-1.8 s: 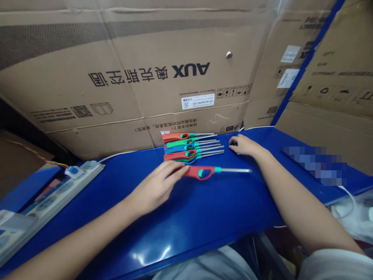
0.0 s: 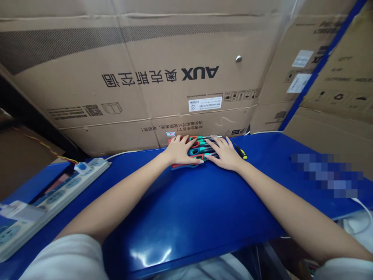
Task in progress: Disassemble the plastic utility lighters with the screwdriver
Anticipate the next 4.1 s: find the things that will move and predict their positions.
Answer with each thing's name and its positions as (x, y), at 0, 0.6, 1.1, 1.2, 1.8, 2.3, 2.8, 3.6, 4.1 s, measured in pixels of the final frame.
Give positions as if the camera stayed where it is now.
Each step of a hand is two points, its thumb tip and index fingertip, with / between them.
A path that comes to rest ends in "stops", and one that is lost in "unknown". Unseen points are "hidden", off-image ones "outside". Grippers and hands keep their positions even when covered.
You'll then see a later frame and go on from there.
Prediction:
black and yellow screwdriver: (241, 152) (241, 152) (241, 152) (241, 150) (241, 136) (170, 159) (162, 173) (164, 176) hidden
red utility lighter: (195, 162) (198, 187) (200, 187) (200, 188) (201, 188) (197, 191) (191, 195) (191, 196) (185, 198)
orange-red utility lighter: (190, 142) (189, 151) (191, 153) (192, 152) (172, 153) stops
blue utility lighter: (196, 151) (200, 170) (199, 174) (199, 174) (197, 176) (197, 176) (197, 176) hidden hidden
red utility lighter: hidden (202, 160) (201, 162) (200, 161) (188, 165) (188, 165) hidden hidden hidden
left hand: (203, 162)/(197, 138) (207, 185)/(201, 156) (207, 184)/(201, 154) (208, 184)/(201, 153) (195, 201)/(199, 181) (181, 202)/(183, 195) (181, 203)/(186, 196) stops
right hand: (206, 156)/(206, 140) (209, 181)/(199, 149) (208, 163)/(205, 146) (216, 149)/(217, 139) (236, 138)/(236, 133) (170, 145)/(174, 147) (165, 167)/(170, 170) (154, 177)/(172, 173) (159, 182)/(168, 175)

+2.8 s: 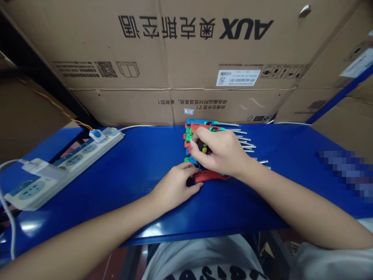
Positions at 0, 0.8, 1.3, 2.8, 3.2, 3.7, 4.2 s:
black and yellow screwdriver: (202, 148) (204, 152) hidden (205, 154) (205, 154) (205, 152) (206, 155)
red utility lighter: (211, 176) (210, 178) (203, 179) (203, 179) (201, 180) (201, 179) (204, 178)
right hand: (193, 143)/(196, 147) (181, 152)/(198, 151) (189, 158)/(193, 153) (193, 155)/(191, 150) (192, 157)/(194, 150) (193, 155)/(193, 145) (195, 153)/(193, 150)

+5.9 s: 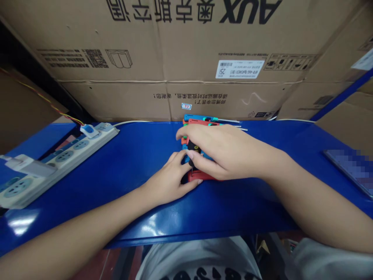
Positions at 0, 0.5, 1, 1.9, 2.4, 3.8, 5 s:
black and yellow screwdriver: (194, 151) (195, 152) (195, 155) (193, 157) (195, 155) (197, 157) (235, 131)
red utility lighter: (203, 176) (205, 177) (205, 177) (197, 177) (196, 177) (193, 179) (219, 174)
left hand: (200, 181)/(202, 167) (199, 179)/(197, 168) (195, 180)/(195, 177) (196, 180)/(196, 177) (196, 180)/(196, 176) (196, 180)/(197, 176) (194, 175)/(189, 176)
right hand: (188, 152)/(181, 144) (186, 158)/(185, 150) (183, 162)/(187, 150) (188, 154)/(181, 146) (188, 155)/(181, 145) (189, 160)/(186, 148) (224, 136)/(228, 138)

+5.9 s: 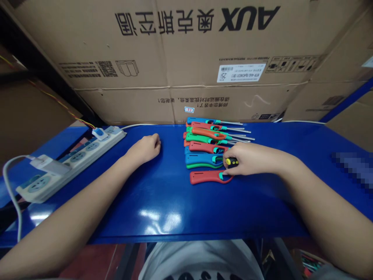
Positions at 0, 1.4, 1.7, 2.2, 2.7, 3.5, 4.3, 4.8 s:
black and yellow screwdriver: (230, 162) hidden (247, 123) (214, 153) (214, 158) (199, 163) (199, 157) (197, 157)
red utility lighter: (217, 177) hidden hidden (270, 136) stops
blue utility lighter: (209, 159) (217, 177) (219, 178) (218, 181) (210, 180) (203, 181) (207, 181) (199, 183)
left hand: (158, 143)/(159, 145) (197, 183)/(201, 174) (201, 187)/(203, 175) (203, 190)/(206, 179) (203, 189)/(205, 180) stops

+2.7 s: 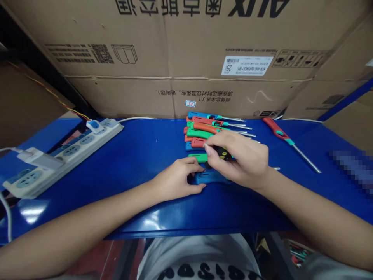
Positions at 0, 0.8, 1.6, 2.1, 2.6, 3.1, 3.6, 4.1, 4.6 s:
black and yellow screwdriver: (220, 154) (204, 159) (204, 153) (202, 153) (200, 157) (201, 164) (206, 160) (207, 160) (204, 156)
blue utility lighter: (213, 177) (205, 177) (210, 177) (202, 179) stops
right hand: (207, 150)/(204, 151) (200, 159)/(195, 154) (193, 152)/(193, 148) (198, 153)/(191, 147) (193, 157)/(190, 150) (196, 157)/(197, 156) (198, 161)/(201, 158) (196, 164)/(203, 161) (198, 160)/(199, 157)

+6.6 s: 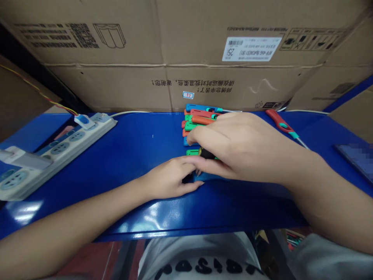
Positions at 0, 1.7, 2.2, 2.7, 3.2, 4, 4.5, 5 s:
black and yellow screwdriver: (205, 155) (203, 157) (204, 156) (206, 151) (224, 130) (224, 145) (227, 142) (210, 142)
blue utility lighter: (205, 177) (201, 177) (201, 177) (209, 175) (223, 172) (225, 177) (226, 183) (227, 184)
green utility lighter: (194, 153) (194, 153) (194, 153) (194, 153) (194, 153) (215, 163) (220, 167) (217, 169)
red utility lighter: (191, 139) (191, 139) (191, 139) (191, 139) (191, 139) (206, 150) (207, 154) (201, 157)
left hand: (202, 183)/(205, 175) (202, 183)/(203, 174) (202, 183)/(202, 173) (203, 185)/(202, 173) (200, 176)/(199, 176) (202, 178)/(193, 178) (199, 170)/(187, 176) (162, 135)/(157, 138)
right hand: (191, 157)/(192, 143) (197, 161)/(191, 151) (200, 159)/(190, 151) (198, 159)/(195, 147) (216, 133)/(221, 133) (217, 147)/(222, 150) (220, 143)/(222, 145) (202, 139)/(202, 139)

